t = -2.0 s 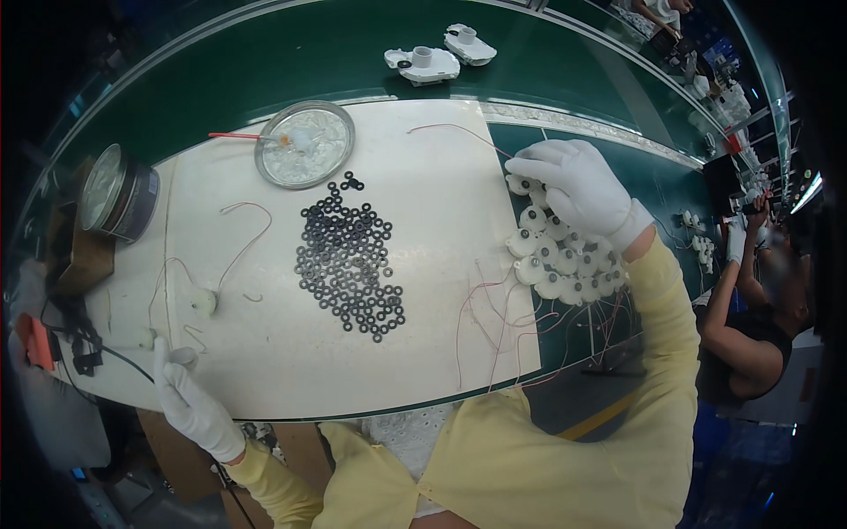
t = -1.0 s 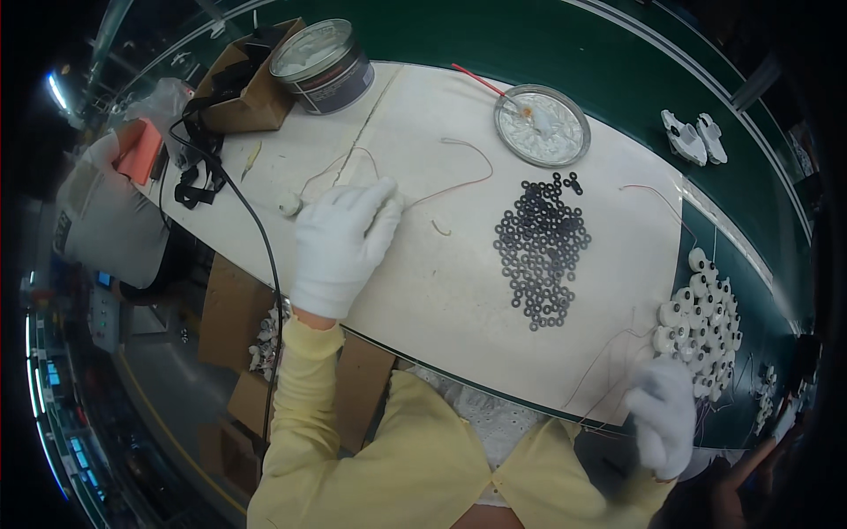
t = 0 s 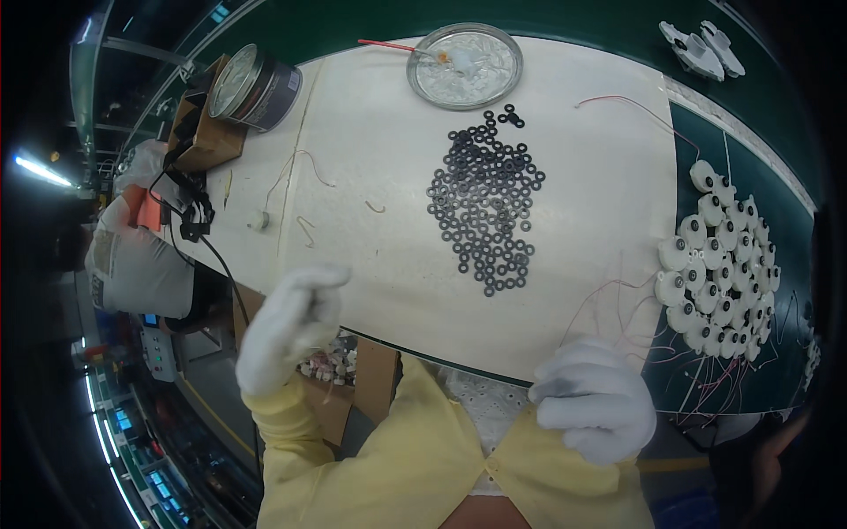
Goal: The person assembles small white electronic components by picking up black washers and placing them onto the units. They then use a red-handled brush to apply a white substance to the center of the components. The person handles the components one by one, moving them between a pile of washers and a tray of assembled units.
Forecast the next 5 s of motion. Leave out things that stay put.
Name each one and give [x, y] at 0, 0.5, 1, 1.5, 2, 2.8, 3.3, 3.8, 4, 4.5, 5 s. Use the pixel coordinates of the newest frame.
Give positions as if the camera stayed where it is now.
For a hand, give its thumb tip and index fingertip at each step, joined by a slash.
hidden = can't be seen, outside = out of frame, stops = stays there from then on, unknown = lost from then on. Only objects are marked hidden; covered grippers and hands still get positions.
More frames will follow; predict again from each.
white motor with red wires: hidden hidden [432, 274] [432, 299] [452, 320] [491, 362] [677, 191] [675, 184] [686, 183] stops
white motor with red wires: [258, 220] [258, 220] [258, 220] [258, 220] [258, 220] [258, 220] [258, 220] [258, 220] [258, 220] [279, 218] [262, 315]
black washer: hidden hidden hidden [438, 294] [466, 317] [509, 350] hidden hidden hidden hidden hidden
left hand: [314, 303]/[338, 266] [406, 287]/[410, 272] [434, 272]/[435, 252] [428, 300]/[437, 270] [439, 307]/[425, 293] [461, 311]/[515, 296] [504, 434]/[544, 409] [421, 378]/[450, 349] [233, 242]/[228, 217] [281, 208]/[273, 206] [253, 301]/[263, 281]
right hand: [559, 436]/[539, 412] [543, 414]/[532, 382] [536, 418]/[526, 383] [535, 420]/[527, 382] [535, 413]/[524, 378] [475, 388]/[484, 323] [665, 200]/[680, 168] [676, 188]/[682, 167] [696, 243]/[696, 195] [679, 322]/[678, 276] [635, 380]/[624, 352]

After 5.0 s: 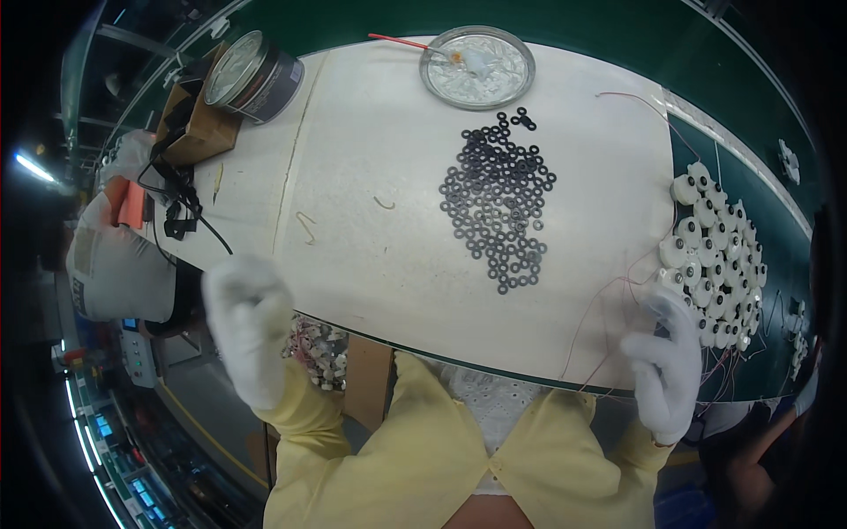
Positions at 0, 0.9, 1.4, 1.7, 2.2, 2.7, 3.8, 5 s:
white motor with red wires: [269, 315] [445, 259] [448, 262] [446, 265] [440, 274] [497, 376] [670, 215] [671, 248]
black washer: hidden hidden hidden hidden [440, 274] hidden [677, 199] hidden
left hand: [261, 300]/[271, 278] [442, 269]/[447, 244] [432, 264]/[453, 246] [442, 268]/[456, 248] [437, 275]/[447, 254] [483, 355]/[512, 338] [515, 417]/[545, 395] [329, 240]/[329, 237]
right hand: [639, 371]/[630, 345] [623, 379]/[623, 348] [622, 376]/[624, 343] [621, 374]/[624, 343] [621, 373]/[624, 336] [573, 409]/[590, 341] [661, 219]/[681, 200] [696, 248]/[691, 196]

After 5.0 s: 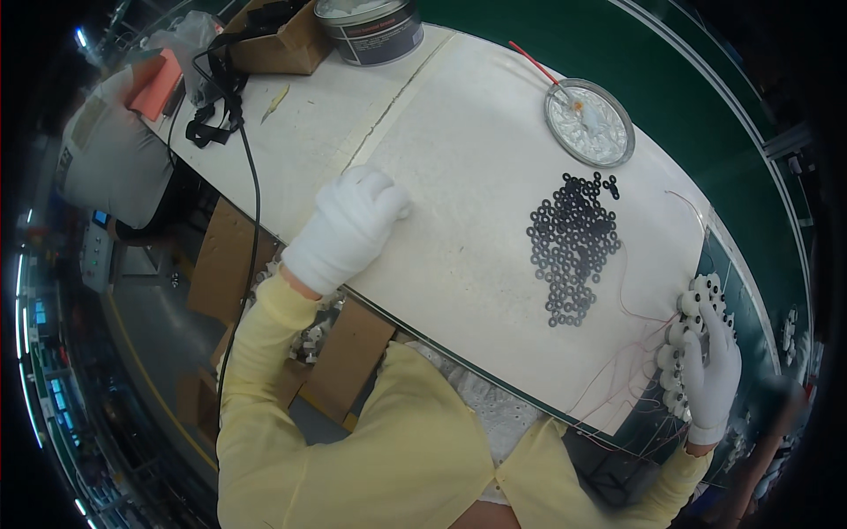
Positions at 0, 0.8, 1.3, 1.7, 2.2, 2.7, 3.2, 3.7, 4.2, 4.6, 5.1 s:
bundle of white motors with red wires: hidden [280, 305] [280, 305] [280, 305] [280, 305] [275, 303] [117, 287] [376, 118] [317, 94] [304, 53] [346, 95]
left hand: [393, 211]/[398, 208] [402, 345]/[398, 323] [395, 300]/[398, 288] [444, 300]/[448, 289] [397, 308]/[415, 292] [257, 297]/[254, 294] [43, 317]/[33, 300] outside [268, 9]/outside unknown
right hand: [696, 339]/[707, 300] [715, 353]/[723, 319] [724, 369]/[729, 338] [718, 373]/[724, 342] [724, 386]/[729, 355] [719, 376]/[721, 346] [725, 391]/[729, 361] [713, 424]/[730, 389] [660, 109]/[638, 78] [659, 144]/[645, 110] [681, 173]/[667, 126]

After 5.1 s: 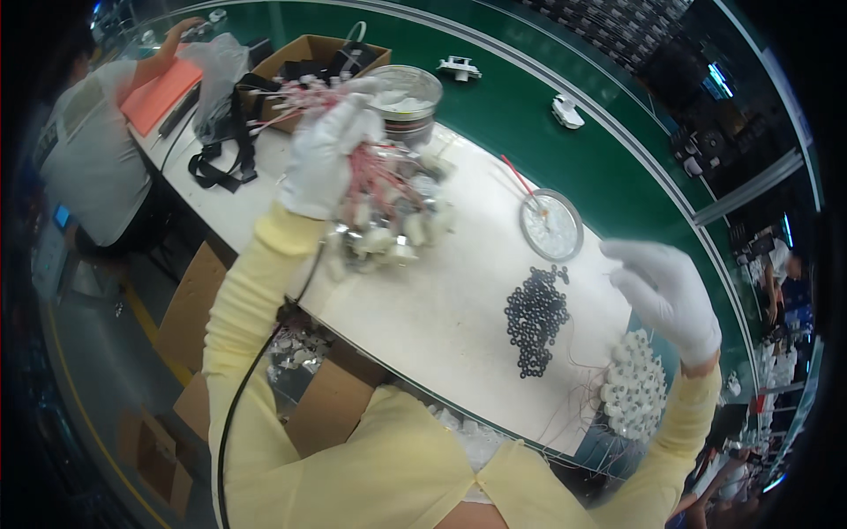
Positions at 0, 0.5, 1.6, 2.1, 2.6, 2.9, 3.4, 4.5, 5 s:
bundle of white motors with red wires: [375, 185] [355, 198] stops
red-handled brush: [524, 184] [517, 170] [578, 226] [580, 234] [623, 262] [621, 261] [583, 242] [679, 324] [663, 363]
left hand: [356, 98]/[381, 87] [261, 209]/[249, 150] [427, 381]/[430, 370] [425, 378]/[430, 368] [421, 374]/[425, 366] [420, 372]/[426, 365] [421, 380]/[429, 369] [421, 395]/[419, 383] [420, 384]/[411, 375]
right hand: [616, 273]/[611, 242] [517, 177]/[523, 175] [581, 223]/[574, 218] [585, 229]/[575, 228] [639, 259]/[623, 253] [632, 271]/[619, 258] [592, 255]/[578, 242] [691, 344]/[681, 328] [670, 381]/[663, 366]

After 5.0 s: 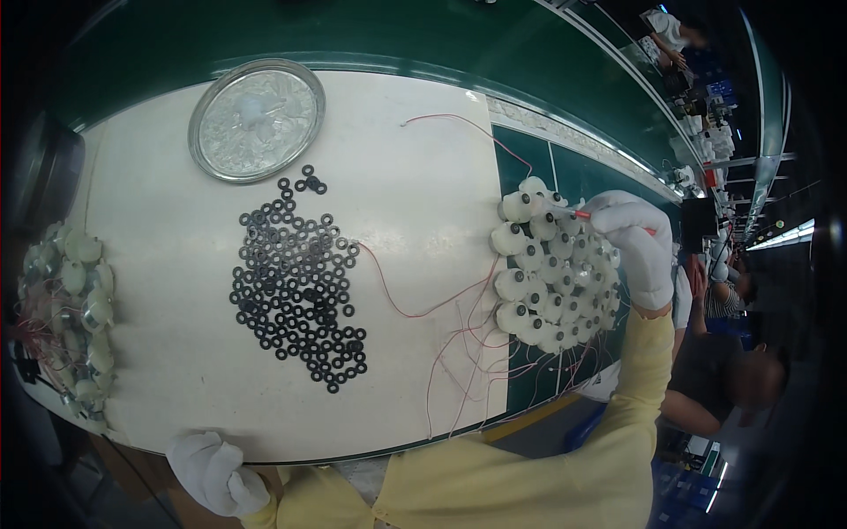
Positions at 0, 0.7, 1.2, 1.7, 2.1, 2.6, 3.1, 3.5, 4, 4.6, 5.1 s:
red-handled brush: [593, 217] [585, 209] [583, 208] [584, 215] [587, 213] [591, 223] [569, 237] [570, 239] [584, 256] [579, 264] [605, 283]
right hand: [617, 243]/[596, 226] [608, 231]/[586, 217] [605, 234]/[583, 218] [608, 239]/[587, 224] [610, 240]/[588, 222] [613, 250]/[593, 234] [599, 260]/[574, 247] [598, 260]/[573, 248] [608, 276]/[587, 263] [602, 281]/[582, 271] [623, 300]/[606, 281]

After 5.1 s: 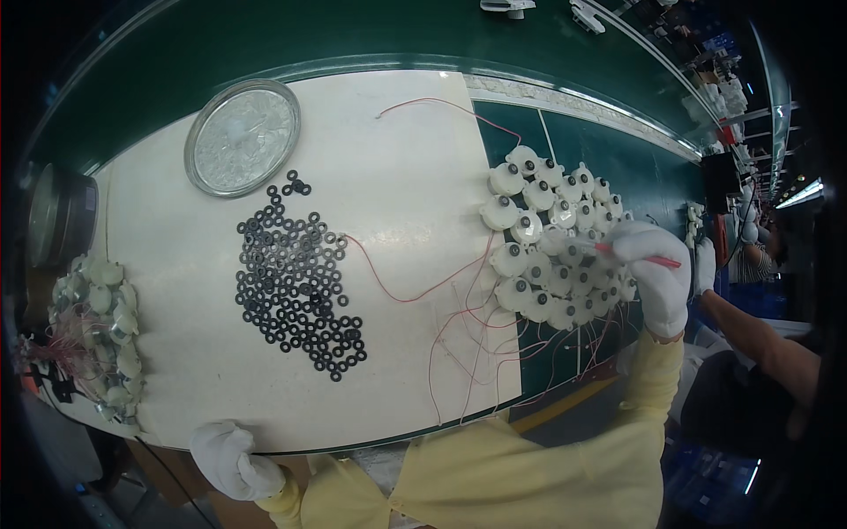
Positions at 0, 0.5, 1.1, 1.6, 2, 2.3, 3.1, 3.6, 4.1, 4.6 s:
red-handled brush: [613, 250] [583, 247] [576, 248] [578, 250] [588, 254] [577, 259] [583, 261] [592, 289] [578, 289] [583, 291]
right hand: [634, 267]/[613, 248] [610, 244]/[580, 236] [601, 250]/[576, 238] [603, 255]/[578, 243] [613, 261]/[588, 249] [606, 269]/[579, 254] [607, 267]/[584, 256] [617, 301]/[593, 283] [605, 299]/[581, 285] [612, 301]/[588, 286]

